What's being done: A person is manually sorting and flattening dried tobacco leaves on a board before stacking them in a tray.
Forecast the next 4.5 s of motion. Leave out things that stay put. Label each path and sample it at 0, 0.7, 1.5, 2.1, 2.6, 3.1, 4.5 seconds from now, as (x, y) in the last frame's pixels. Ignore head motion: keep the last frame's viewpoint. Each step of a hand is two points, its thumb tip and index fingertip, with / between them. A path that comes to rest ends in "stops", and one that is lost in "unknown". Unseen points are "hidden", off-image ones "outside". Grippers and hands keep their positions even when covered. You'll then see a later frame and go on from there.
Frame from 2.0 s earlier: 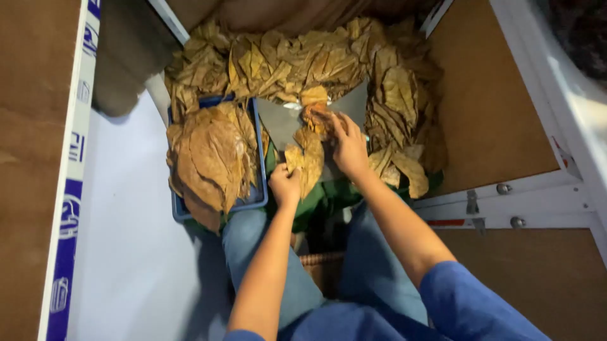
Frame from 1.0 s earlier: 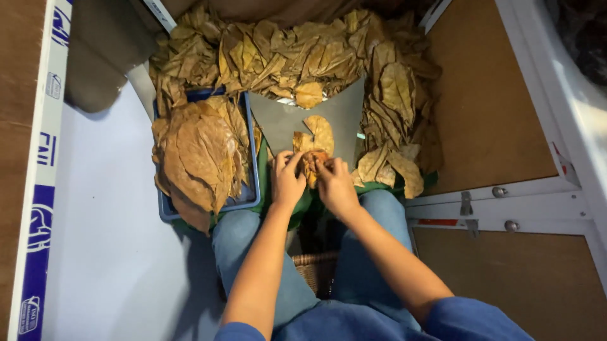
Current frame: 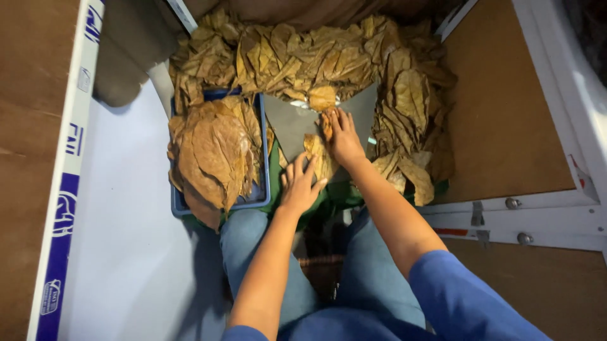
crumpled orange cloth: (330, 125) (329, 171) (332, 119) (321, 176) (313, 151) (315, 131) (334, 114)
notched yellow tobacco leaf: (318, 154) (330, 143) (324, 152) (327, 143) (324, 140) (322, 148) (324, 148)
left hand: (326, 181)/(316, 157) (318, 186)/(318, 157) (325, 180)/(318, 154) (317, 192)/(308, 153) (321, 186)/(300, 149) (327, 183)/(312, 157) (328, 177)/(315, 148)
right hand: (328, 141)/(334, 112) (333, 189)/(329, 162) (330, 134)/(337, 109) (322, 189)/(321, 166) (311, 163)/(307, 140) (311, 134)/(311, 121) (335, 122)/(336, 102)

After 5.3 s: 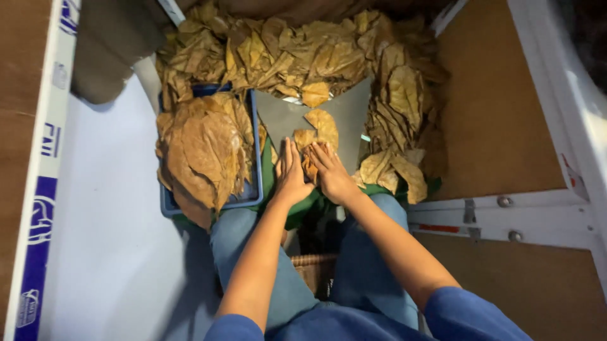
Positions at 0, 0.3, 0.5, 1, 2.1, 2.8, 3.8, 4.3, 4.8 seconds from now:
crumpled orange cloth: (312, 163) (297, 136) (292, 127) (317, 167) (311, 116) (311, 158) (315, 169) (305, 145) (300, 122)
notched yellow tobacco leaf: (319, 135) (317, 135) (317, 133) (315, 134) (312, 148) (318, 135) (316, 135) (315, 131) (315, 138)
left hand: (314, 186)/(295, 144) (318, 184)/(292, 143) (320, 182)/(291, 143) (317, 184)/(310, 154) (321, 179)/(303, 146) (314, 185)/(294, 143) (309, 181)/(301, 144) (320, 183)/(291, 142) (322, 181)/(293, 140)
right hand: (322, 175)/(308, 151) (305, 152)/(292, 133) (292, 142)/(288, 121) (322, 167)/(319, 152) (312, 121)/(309, 106) (318, 170)/(304, 149) (315, 176)/(311, 157) (302, 160)/(298, 135) (297, 129)/(292, 117)

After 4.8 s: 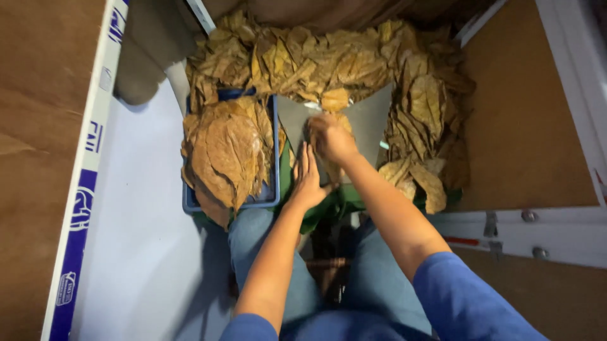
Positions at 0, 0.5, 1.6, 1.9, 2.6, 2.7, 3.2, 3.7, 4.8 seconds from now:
crumpled orange cloth: (319, 129) (334, 179) (353, 136) (334, 174) (328, 125) (329, 125) (366, 130) (366, 130) (371, 117)
left hand: (339, 188)/(311, 146) (321, 190)/(322, 153) (336, 184)/(323, 151) (329, 189)/(321, 151) (338, 184)/(322, 151) (337, 185)/(321, 153) (327, 174)/(318, 165) (335, 178)/(321, 173) (333, 186)/(324, 169)
right hand: (316, 136)/(311, 123) (335, 193)/(335, 168) (357, 129)/(361, 119) (336, 187)/(335, 164) (326, 135)/(325, 113) (330, 130)/(325, 112) (315, 166)/(308, 161) (324, 163)/(329, 165) (378, 132)/(375, 114)

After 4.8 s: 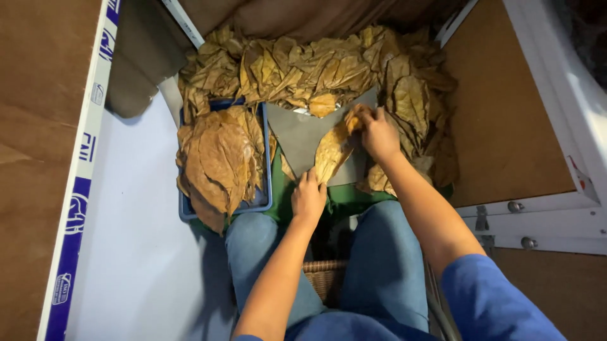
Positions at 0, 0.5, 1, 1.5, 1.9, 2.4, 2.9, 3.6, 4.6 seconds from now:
crumpled orange cloth: (358, 119) (316, 171) (335, 149) (335, 132) (319, 175) (309, 139) (314, 130) (311, 149) (322, 172)
notched yellow tobacco leaf: (332, 152) (316, 147) (315, 150) (317, 149) (319, 147) (307, 150) (311, 155) (316, 144) (317, 146)
left hand: (323, 187)/(314, 171) (323, 184)/(316, 182) (325, 187)/(317, 164) (324, 187)/(316, 164) (316, 191)/(305, 157) (321, 186)/(293, 152) (321, 186)/(304, 157) (317, 188)/(293, 154) (308, 194)/(309, 158)
right hand: (365, 133)/(362, 117) (322, 187)/(315, 163) (328, 159)/(337, 141) (337, 138)/(338, 122) (320, 188)/(319, 168) (299, 157)/(307, 129) (321, 137)/(314, 117) (303, 165)/(307, 142) (320, 189)/(322, 166)

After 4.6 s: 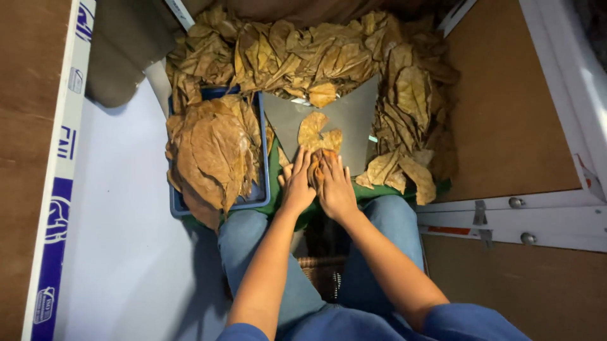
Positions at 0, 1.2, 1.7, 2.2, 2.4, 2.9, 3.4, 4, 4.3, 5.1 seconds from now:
crumpled orange cloth: (322, 167) (316, 157) (324, 114) (343, 117) stops
notched yellow tobacco leaf: (318, 139) (313, 136) (314, 146) (313, 137) (315, 139) (295, 128) (224, 154) (245, 153) stops
curled yellow tobacco leaf: hidden hidden hidden hidden hidden hidden hidden hidden (426, 106) (313, 135)
left hand: (308, 189)/(309, 152) (312, 188)/(299, 150) (321, 180)/(303, 151) (321, 184)/(313, 164) (317, 179)/(312, 160) (313, 181)/(302, 156) (311, 177)/(303, 153) (316, 179)/(312, 151) (317, 178)/(314, 153) (311, 173)/(307, 152)
right hand: (321, 184)/(322, 161) (313, 176)/(312, 153) (318, 129)/(319, 109) (330, 188)/(314, 157) (324, 187)/(311, 159) (301, 139)/(288, 123) (238, 197)/(202, 170) (415, 124)/(422, 107) (419, 116)/(423, 96) (316, 168)/(324, 147)

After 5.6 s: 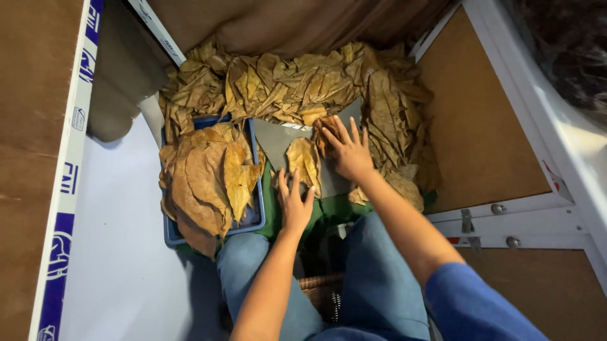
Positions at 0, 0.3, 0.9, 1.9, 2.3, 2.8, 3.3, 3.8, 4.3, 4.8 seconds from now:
crumpled orange cloth: (328, 136) (329, 139) (328, 141) (332, 157) (342, 151) (312, 180) (321, 162) (322, 140) (316, 193) (310, 176)
left hand: (312, 188)/(297, 168) (321, 190)/(308, 172) (318, 190)/(305, 171) (316, 187)/(303, 169) (319, 191)/(308, 172) (312, 198)/(300, 171) (320, 196)/(299, 167) (323, 191)/(289, 163) (311, 199)/(297, 170) (319, 198)/(293, 168)
right hand: (340, 164)/(324, 130) (337, 152)/(330, 136) (328, 145)/(323, 120) (326, 166)/(332, 160) (345, 156)/(345, 152) (316, 189)/(316, 174) (325, 164)/(322, 151) (325, 143)/(322, 129) (322, 201)/(315, 191) (312, 180)/(306, 171)

